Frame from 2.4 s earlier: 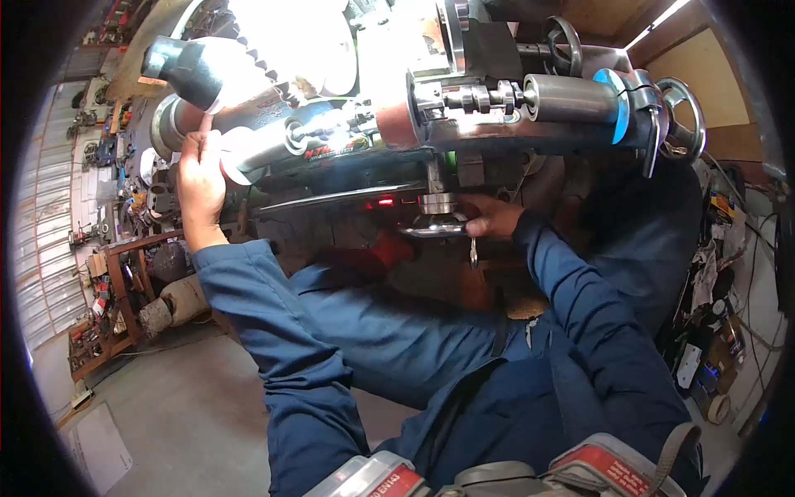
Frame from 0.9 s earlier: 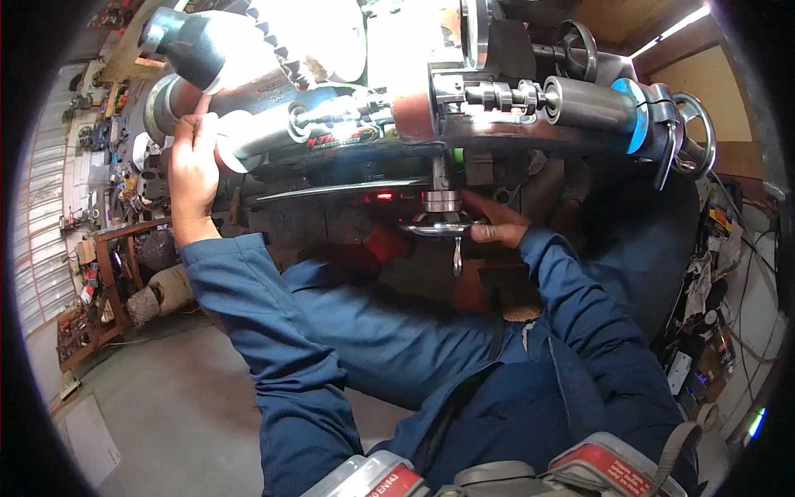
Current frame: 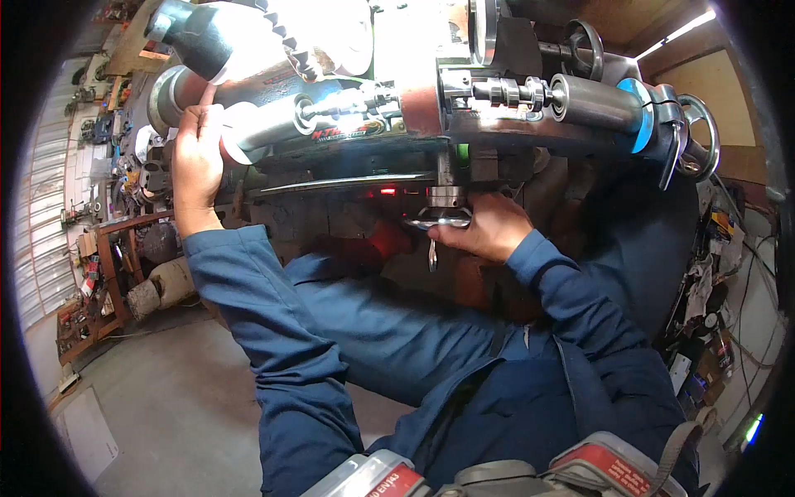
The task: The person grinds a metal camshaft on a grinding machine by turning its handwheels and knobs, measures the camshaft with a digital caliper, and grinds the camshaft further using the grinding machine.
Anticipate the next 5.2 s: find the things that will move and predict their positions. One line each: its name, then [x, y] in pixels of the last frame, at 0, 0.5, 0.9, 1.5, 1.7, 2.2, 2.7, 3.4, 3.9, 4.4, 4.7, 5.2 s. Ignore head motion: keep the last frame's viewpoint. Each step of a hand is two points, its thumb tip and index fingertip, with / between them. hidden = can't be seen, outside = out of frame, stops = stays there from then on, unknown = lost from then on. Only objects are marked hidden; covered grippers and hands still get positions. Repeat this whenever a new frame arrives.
large chrome spoked handwheel: [696, 138] [696, 138] [696, 138] [691, 130] [691, 129] [693, 127] [695, 124] [685, 130] [683, 134] [679, 119] [690, 109] [684, 124]
left hand: [212, 109]/[220, 114] [213, 109]/[223, 110] [219, 108]/[214, 95] [218, 102]/[214, 98] [217, 100]/[214, 95] [219, 96]/[214, 91] [218, 104]/[206, 101] [219, 109]/[213, 109] stops
right hand: [436, 235]/[451, 214] [437, 236]/[458, 213] [703, 172]/[699, 158] [685, 165]/[701, 141] [687, 160]/[704, 141] [693, 153]/[708, 132] [704, 118]/[703, 92] [665, 97]/[664, 94] [650, 109]/[648, 110] [671, 71]/[670, 76] [698, 98]/[693, 77] [668, 153]/[672, 132]

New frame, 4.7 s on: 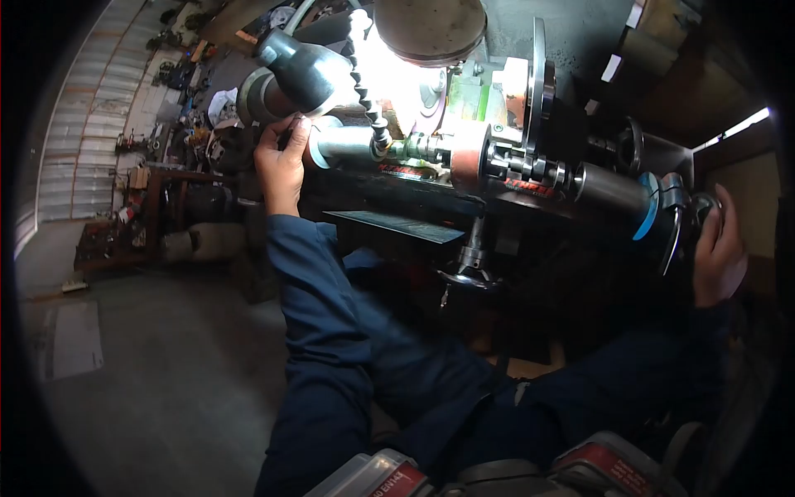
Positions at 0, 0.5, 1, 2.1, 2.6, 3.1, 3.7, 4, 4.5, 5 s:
right hand: [718, 209]/[720, 187] [682, 256]/[693, 237] [675, 253]/[689, 239] [684, 195]/[692, 193] [680, 219]/[690, 208] [704, 256]/[725, 233] [697, 189]/[694, 198] [696, 200]/[696, 205] [713, 195]/[708, 180] [687, 255]/[703, 240]

